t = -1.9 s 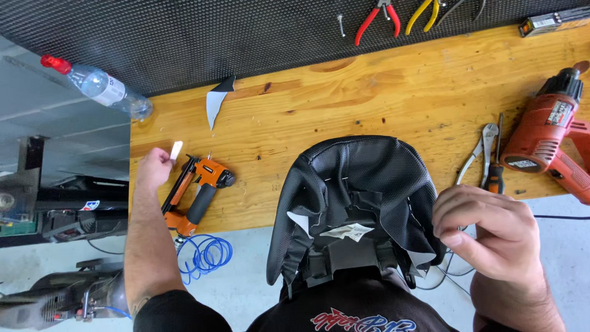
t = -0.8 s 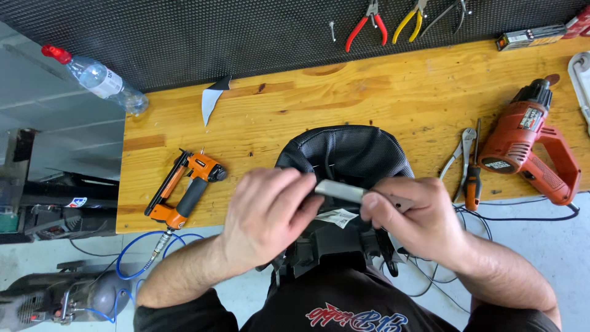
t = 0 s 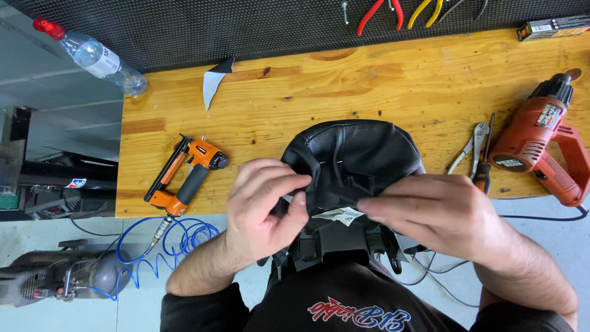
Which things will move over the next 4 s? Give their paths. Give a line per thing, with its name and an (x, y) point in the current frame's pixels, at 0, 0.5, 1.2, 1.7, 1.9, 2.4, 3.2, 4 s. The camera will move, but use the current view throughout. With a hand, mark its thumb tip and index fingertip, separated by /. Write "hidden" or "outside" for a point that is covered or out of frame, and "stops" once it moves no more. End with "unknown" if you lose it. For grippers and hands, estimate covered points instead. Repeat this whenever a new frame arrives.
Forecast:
silver snap-off cutter blade: (361, 203) (366, 212) (347, 207) (340, 198) (330, 200) (333, 193) (325, 185) (330, 168)
left hand: (302, 190)/(306, 180) (300, 191)/(310, 179) (301, 188)/(297, 185) (299, 183)/(300, 178) (301, 188)/(306, 181) (301, 185)/(302, 178) (303, 190)/(307, 185) (298, 195)/(300, 192)
right hand: (377, 216)/(365, 203) (371, 226)/(363, 212) (350, 217)/(346, 203) (355, 211)/(355, 192) (355, 207)/(344, 186) (359, 199)/(342, 177) (349, 179)/(337, 166) (364, 158)/(345, 151)

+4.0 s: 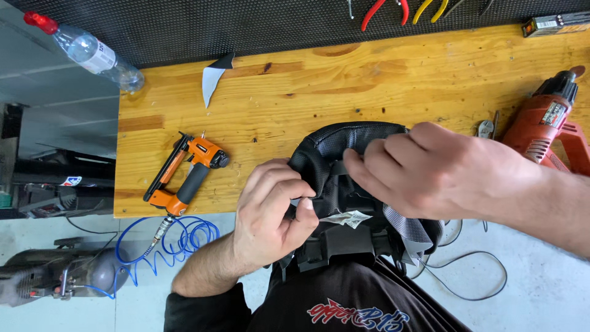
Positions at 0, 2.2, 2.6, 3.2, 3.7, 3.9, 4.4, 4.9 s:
black vinyl-covered motorcycle seat: (350, 196) hidden (383, 205) (365, 197) (364, 188) (365, 187) stops
silver snap-off cutter blade: (340, 168) hidden hidden (362, 191) (372, 181) (374, 174) (380, 188) (375, 189)
right hand: (376, 157)/(356, 150) (355, 145)/(353, 144) (349, 176)/(343, 150) (355, 174)/(342, 158) (362, 165)/(354, 154) (356, 161)/(355, 150) (363, 158)/(349, 142) (365, 182)/(347, 153)

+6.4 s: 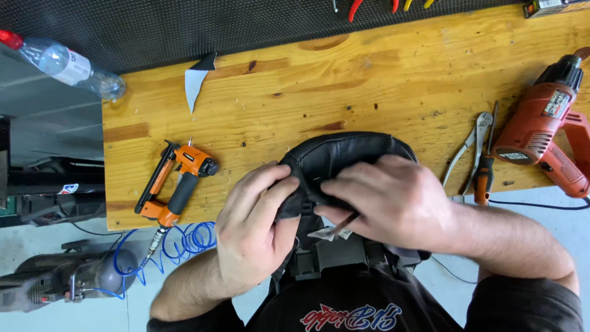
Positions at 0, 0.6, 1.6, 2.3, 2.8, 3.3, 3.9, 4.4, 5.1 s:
silver snap-off cutter blade: (345, 224) (349, 232) (340, 212) (324, 201) (311, 191) (309, 188) (316, 183) (328, 185) (342, 188)
left hand: (290, 195)/(294, 182) (296, 194)/(294, 187) (296, 199)/(298, 191) (296, 203)/(292, 196) (295, 203)/(291, 197) (296, 201)/(293, 193) (298, 207)/(297, 194) (292, 200)/(289, 187) (296, 202)/(282, 192)
right hand: (316, 212)/(325, 185) (330, 211)/(336, 197) (327, 187)/(329, 181) (358, 194)/(351, 183) (336, 186)/(327, 177) (330, 191)/(323, 179) (338, 189)/(334, 173) (385, 183)/(380, 184) (330, 181)/(340, 175)

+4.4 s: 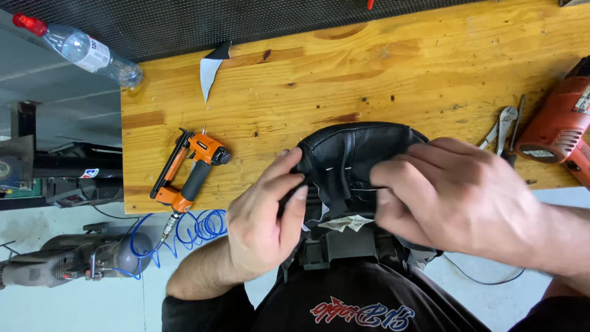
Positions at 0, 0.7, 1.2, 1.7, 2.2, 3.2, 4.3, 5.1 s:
black vinyl-covered motorcycle seat: (355, 197) (356, 202) (352, 201) (346, 206) (344, 207) (344, 203) (342, 207) (333, 199)
silver snap-off cutter blade: (337, 176) (351, 180) (353, 205) (368, 205) (358, 223) hidden (416, 114) (416, 114)
left hand: (302, 191)/(299, 178) (305, 193)/(291, 183) (329, 210)/(330, 184) (336, 221)/(314, 186) (312, 177)/(308, 130) (316, 173)/(297, 167) (310, 176)/(293, 158) (316, 176)/(295, 164)
right hand: (398, 176)/(392, 177) (341, 173)/(351, 168) (343, 196)/(320, 176) (348, 200)/(340, 178) (350, 198)/(333, 189) (518, 84)/(521, 65) (338, 254)/(333, 226) (325, 212)/(315, 198)

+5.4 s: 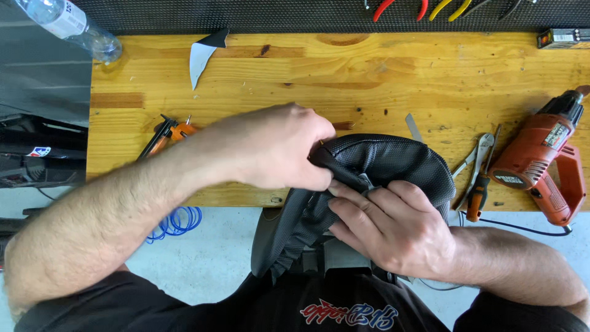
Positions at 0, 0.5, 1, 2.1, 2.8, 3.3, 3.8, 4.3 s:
left hand: (323, 180)/(304, 168) (331, 181)/(327, 147) (325, 187)/(310, 156) (336, 181)/(309, 175) (332, 186)/(313, 179) (329, 186)/(310, 163) (315, 195)/(335, 171) (330, 186)/(322, 191)
right hand: (329, 223)/(339, 200) (341, 193)/(353, 165) (356, 199)/(342, 184) (351, 212)/(340, 183) (349, 206)/(341, 178) (357, 198)/(348, 178) (368, 198)/(352, 180) (353, 195)/(342, 176)

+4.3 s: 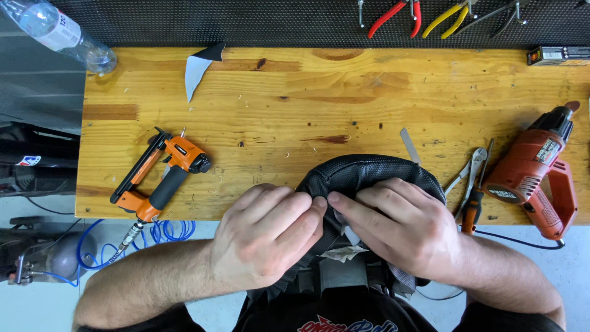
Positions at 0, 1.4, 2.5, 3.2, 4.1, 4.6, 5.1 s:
left hand: (322, 208)/(314, 212) (308, 220)/(292, 229) (328, 230)/(317, 207) (316, 234)/(317, 196) (321, 228)/(326, 188) (320, 211)/(324, 192) (325, 201)/(309, 185)
right hand: (346, 215)/(335, 196) (341, 232)/(324, 220) (345, 224)/(342, 212) (337, 215)/(336, 194) (353, 202)/(335, 179) (361, 191)/(343, 183) (356, 195)/(346, 188)

